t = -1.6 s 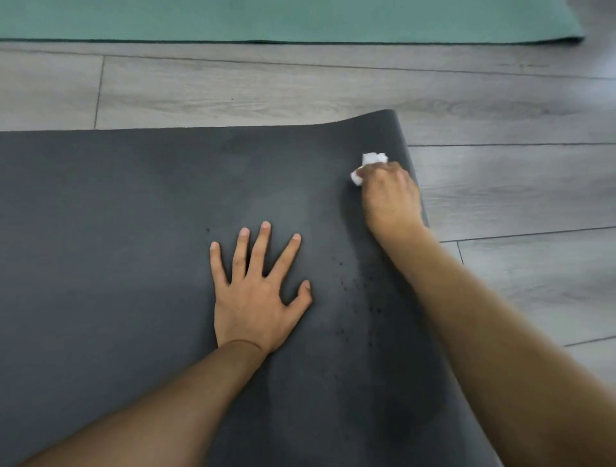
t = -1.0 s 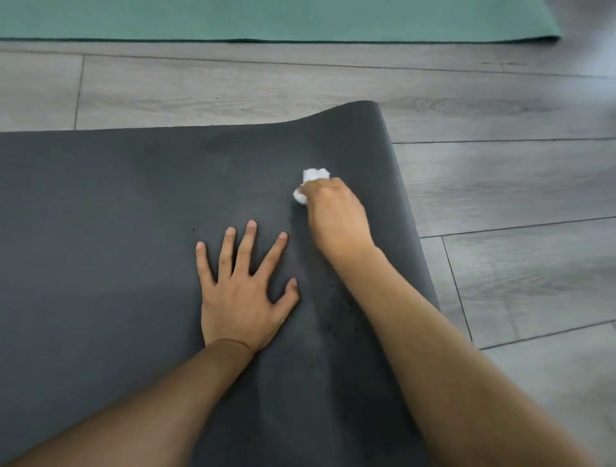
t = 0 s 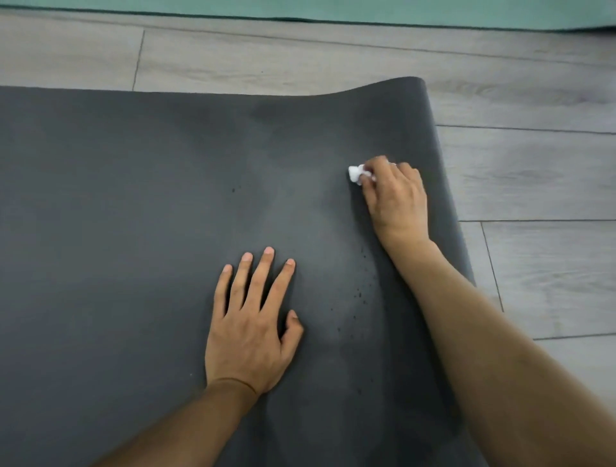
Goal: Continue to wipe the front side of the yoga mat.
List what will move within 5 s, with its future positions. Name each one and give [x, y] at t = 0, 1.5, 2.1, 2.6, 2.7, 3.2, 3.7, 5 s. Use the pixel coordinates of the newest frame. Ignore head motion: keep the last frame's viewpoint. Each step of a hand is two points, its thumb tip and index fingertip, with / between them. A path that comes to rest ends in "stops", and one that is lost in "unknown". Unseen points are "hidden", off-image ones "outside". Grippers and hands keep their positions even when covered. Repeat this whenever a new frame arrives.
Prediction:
crumpled white wipe: [364, 173] [318, 182] [381, 189] [423, 194] [397, 198] [451, 224] [451, 221] [445, 252]
left hand: [286, 310]/[283, 262] [286, 308]/[282, 261] [288, 308]/[282, 261] [287, 308]/[282, 262] [287, 308]/[282, 262] [289, 307]/[283, 262] [319, 455]/[296, 329] [322, 457]/[301, 324]
right hand: [371, 172]/[374, 171] [332, 212]/[319, 199] [388, 221]/[372, 203] [442, 224]/[422, 207] [398, 230]/[383, 213] [453, 256]/[450, 232] [451, 250]/[440, 227] [456, 287]/[437, 266]

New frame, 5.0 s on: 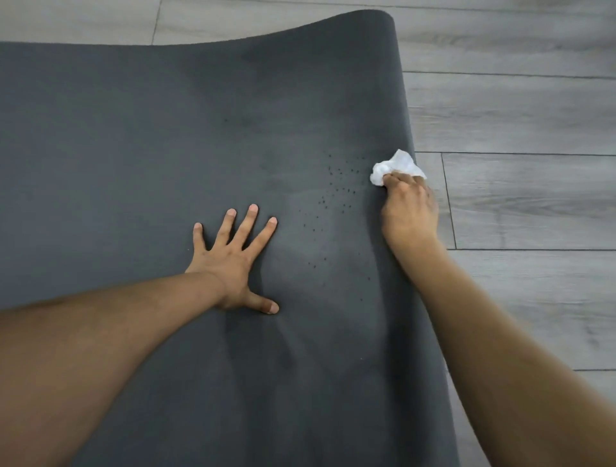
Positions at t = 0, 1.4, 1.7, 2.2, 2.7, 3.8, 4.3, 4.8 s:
crumpled white wipe: [397, 168] [412, 202] [300, 226] [300, 233] [405, 239] [410, 237] [414, 258] [286, 292]
left hand: [282, 311]/[271, 216] [283, 312]/[272, 217] [284, 313]/[272, 217] [282, 314]/[272, 219] [283, 330]/[287, 273] [297, 335]/[285, 258] [296, 336]/[265, 257] [271, 405]/[269, 312]
right hand: [404, 197]/[392, 184] [410, 233]/[395, 213] [301, 260]/[293, 240] [299, 267]/[289, 245] [403, 268]/[398, 245] [405, 274]/[402, 246] [423, 294]/[407, 267] [287, 329]/[278, 302]

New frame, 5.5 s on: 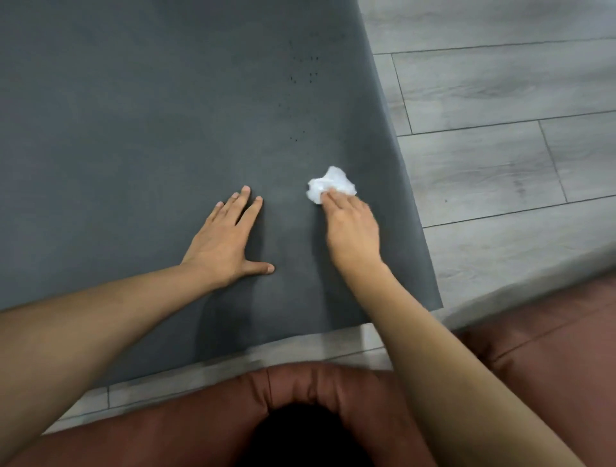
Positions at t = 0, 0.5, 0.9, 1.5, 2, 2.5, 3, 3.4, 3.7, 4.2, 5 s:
crumpled white wipe: [331, 185] [283, 226] [374, 214] [386, 231] [419, 253] [370, 272] [303, 291] [309, 281] [320, 238] [273, 233] outside
left hand: [278, 268]/[257, 192] [278, 269]/[259, 194] [276, 269]/[266, 202] [280, 305]/[268, 218] [280, 306]/[268, 219] [280, 307]/[269, 220] [278, 306]/[268, 219] [277, 307]/[268, 220] [243, 306]/[266, 219] [217, 237]/[224, 198] [113, 46]/[97, 15]
right hand: [338, 216]/[329, 201] [280, 263]/[274, 247] [366, 244]/[362, 221] [378, 261]/[377, 234] [420, 289]/[415, 261] [372, 305]/[364, 279] [303, 311]/[295, 299] [313, 305]/[302, 290] [325, 259]/[314, 242] [285, 256]/[268, 239] outside

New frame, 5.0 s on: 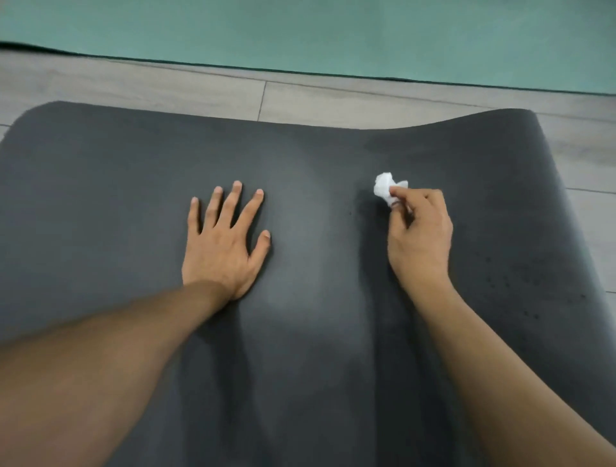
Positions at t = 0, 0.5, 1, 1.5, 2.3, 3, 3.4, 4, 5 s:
crumpled white wipe: [390, 189] [361, 126] [365, 125] [333, 150] [355, 156] [277, 139] [370, 153] [373, 159] [217, 182]
left hand: [264, 234]/[256, 195] [263, 233]/[254, 193] [261, 232]/[254, 194] [260, 232]/[252, 194] [261, 233]/[253, 195] [261, 233]/[252, 194] [263, 234]/[254, 194] [206, 327]/[201, 275] [203, 327]/[199, 276]
right hand: [401, 207]/[391, 191] [353, 147]/[341, 138] [374, 150]/[360, 135] [356, 148]/[354, 134] [360, 175]/[348, 162] [287, 149]/[279, 150] [354, 172]/[365, 156] [385, 169]/[377, 165] [228, 205]/[214, 201]

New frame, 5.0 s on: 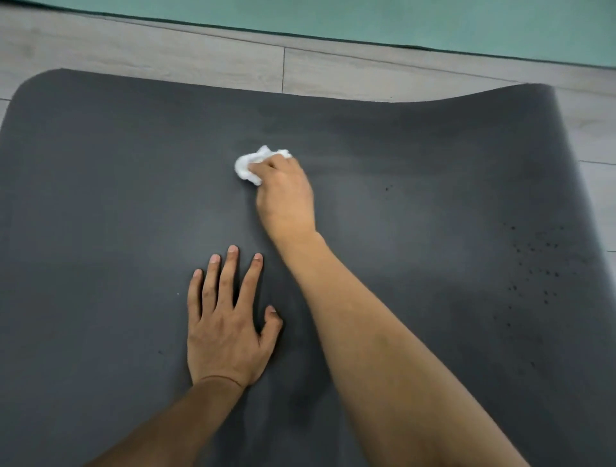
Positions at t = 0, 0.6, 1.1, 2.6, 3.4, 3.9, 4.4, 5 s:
crumpled white wipe: [260, 164] [284, 174] [429, 186] [389, 211] [406, 221] [267, 238] [365, 248] [427, 261]
left hand: [264, 306]/[251, 258] [265, 306]/[252, 259] [266, 307]/[254, 258] [267, 307]/[253, 257] [266, 418]/[267, 295] [266, 423]/[264, 297] [268, 424]/[265, 296] [270, 426]/[268, 297]
right hand: [272, 187]/[256, 182] [295, 196]/[281, 188] [439, 206]/[429, 189] [388, 234]/[379, 224] [403, 246]/[390, 236] [270, 266]/[262, 256] [363, 272]/[351, 269] [422, 279]/[409, 275]

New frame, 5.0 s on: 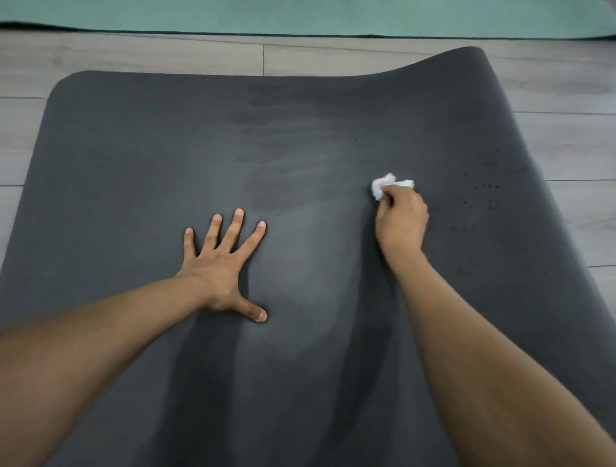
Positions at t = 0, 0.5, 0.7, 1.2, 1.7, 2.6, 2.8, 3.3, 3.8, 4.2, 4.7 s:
crumpled white wipe: [391, 186] [417, 203] [418, 204] [281, 230] [409, 224] [292, 276] [437, 266] [328, 296] [284, 325] [415, 318] [433, 351]
left hand: [271, 320]/[261, 219] [271, 319]/[262, 221] [272, 314]/[262, 231] [261, 383]/[256, 272] [264, 383]/[258, 271] [265, 384]/[261, 284] [263, 422]/[269, 332] [260, 454]/[266, 337] [259, 452]/[272, 350] [260, 454]/[272, 350] [259, 458]/[270, 351]
right hand: [389, 202]/[379, 201] [420, 226]/[411, 219] [425, 230]/[415, 227] [288, 246]/[285, 245] [411, 246]/[400, 243] [300, 300]/[293, 296] [440, 295]/[430, 287] [345, 315]/[334, 308] [280, 359]/[276, 345] [413, 352]/[400, 333] [434, 381]/[416, 362]

